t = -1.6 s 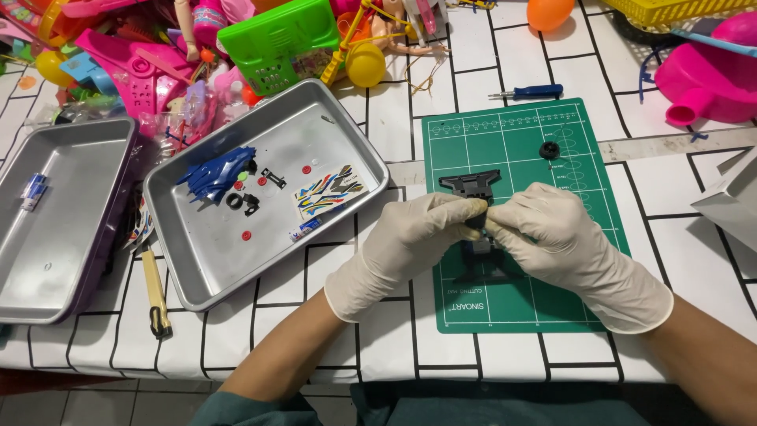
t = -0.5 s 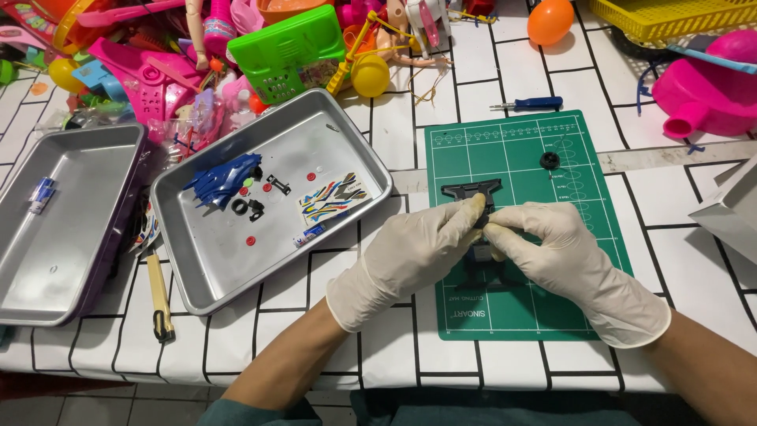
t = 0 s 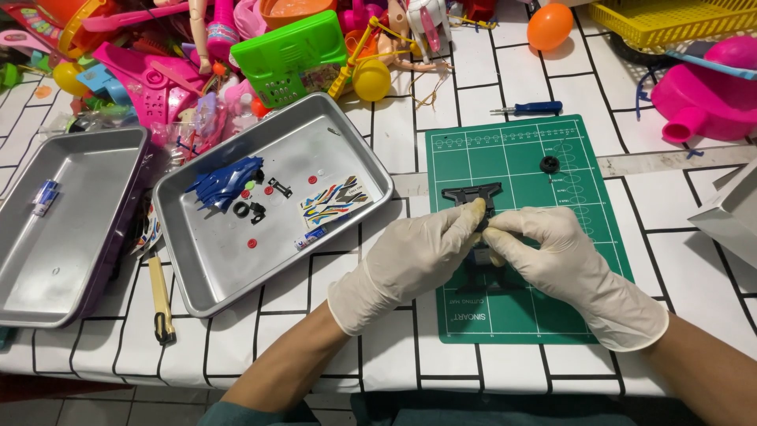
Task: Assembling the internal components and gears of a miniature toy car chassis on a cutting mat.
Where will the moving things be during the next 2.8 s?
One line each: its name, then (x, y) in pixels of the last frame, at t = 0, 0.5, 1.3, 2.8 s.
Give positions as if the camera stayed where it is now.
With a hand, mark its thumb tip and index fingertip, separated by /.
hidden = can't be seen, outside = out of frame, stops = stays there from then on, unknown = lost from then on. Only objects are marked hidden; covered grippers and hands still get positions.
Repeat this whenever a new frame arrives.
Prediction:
small black toy wheel: (483, 222) (481, 225) (479, 261) (482, 244)
left hand: (471, 237)/(481, 206) (477, 236)/(480, 210) (478, 259)/(485, 240) (479, 262)/(476, 234)
right hand: (485, 233)/(479, 248) (494, 226)/(482, 229) (488, 256)/(479, 263) (491, 248)/(491, 255)

